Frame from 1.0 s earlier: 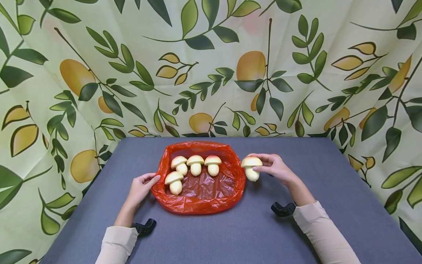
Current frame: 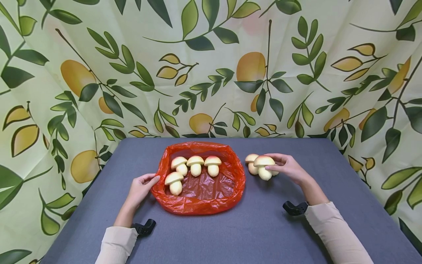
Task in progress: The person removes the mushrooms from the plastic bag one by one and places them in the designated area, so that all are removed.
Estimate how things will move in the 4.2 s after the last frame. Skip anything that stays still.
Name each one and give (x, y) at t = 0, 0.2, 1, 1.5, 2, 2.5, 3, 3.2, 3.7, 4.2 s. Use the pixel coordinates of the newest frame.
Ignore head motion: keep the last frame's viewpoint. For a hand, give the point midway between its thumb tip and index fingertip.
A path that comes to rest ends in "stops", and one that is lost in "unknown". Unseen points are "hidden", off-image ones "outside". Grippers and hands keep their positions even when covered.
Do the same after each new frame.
cream mushroom with reddish cap: (264, 166) (267, 167) (280, 163) (286, 162) (291, 162) stops
right hand: (266, 163) (270, 163) (283, 160) (291, 159) (295, 159) (297, 161) (299, 162) (298, 162) stops

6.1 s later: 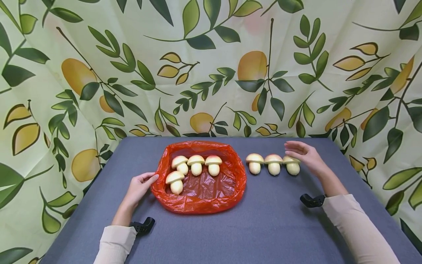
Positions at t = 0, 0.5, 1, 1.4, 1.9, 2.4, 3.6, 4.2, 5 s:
right hand: (290, 148) (280, 151) (272, 155) (268, 155) (259, 161) (249, 165) (223, 180) (210, 186) (191, 189)

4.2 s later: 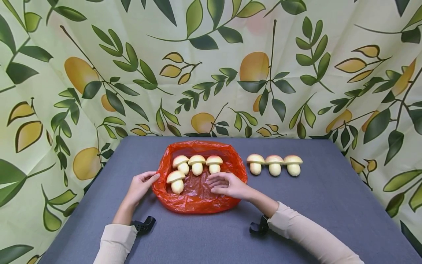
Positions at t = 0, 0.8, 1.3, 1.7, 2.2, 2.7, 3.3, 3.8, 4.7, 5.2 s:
cream mushroom with reddish cap: (177, 181) (177, 181) (177, 181) (177, 181) (177, 182) (176, 182) (176, 186) (176, 186) (178, 184) (184, 187)
right hand: (211, 186) (192, 188) (185, 184) (182, 178) (180, 176) (179, 178) (178, 184) (176, 185) (179, 182) (183, 185)

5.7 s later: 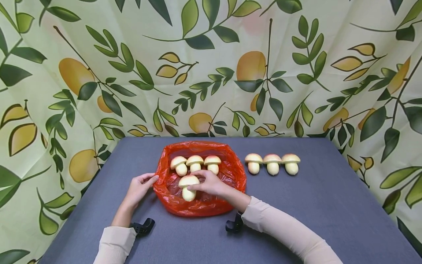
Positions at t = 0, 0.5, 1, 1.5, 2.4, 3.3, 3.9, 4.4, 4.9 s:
cream mushroom with reddish cap: (189, 187) (195, 186) (201, 187) (209, 184) (228, 182) (246, 178) (256, 178) (257, 183) (258, 185)
right hand: (189, 184) (196, 181) (202, 182) (211, 179) (229, 178) (248, 173) (258, 173) (260, 179) (259, 182)

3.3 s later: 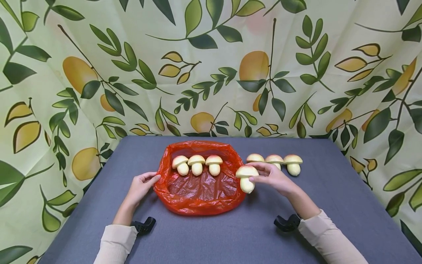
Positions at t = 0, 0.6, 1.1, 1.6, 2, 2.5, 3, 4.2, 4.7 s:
cream mushroom with reddish cap: (247, 178) (258, 178) (259, 183) (260, 186) (259, 183) stops
right hand: (250, 173) (260, 174) (262, 180) (261, 182) (261, 180) (261, 179) (262, 179) (259, 167) (244, 170)

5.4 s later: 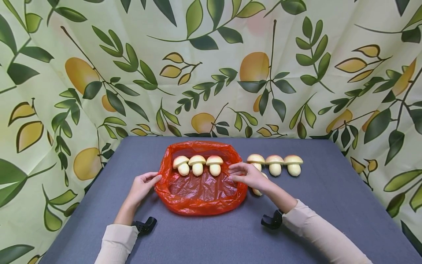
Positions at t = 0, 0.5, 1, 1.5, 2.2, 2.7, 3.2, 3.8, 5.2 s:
cream mushroom with reddish cap: (215, 164) (215, 164) (215, 164) (214, 165) (212, 175) (210, 176) (210, 175) (209, 176) (212, 173)
right hand: (231, 175) (223, 172) (218, 167) (214, 164) (214, 172) (212, 172) (210, 172) (210, 172) (214, 169)

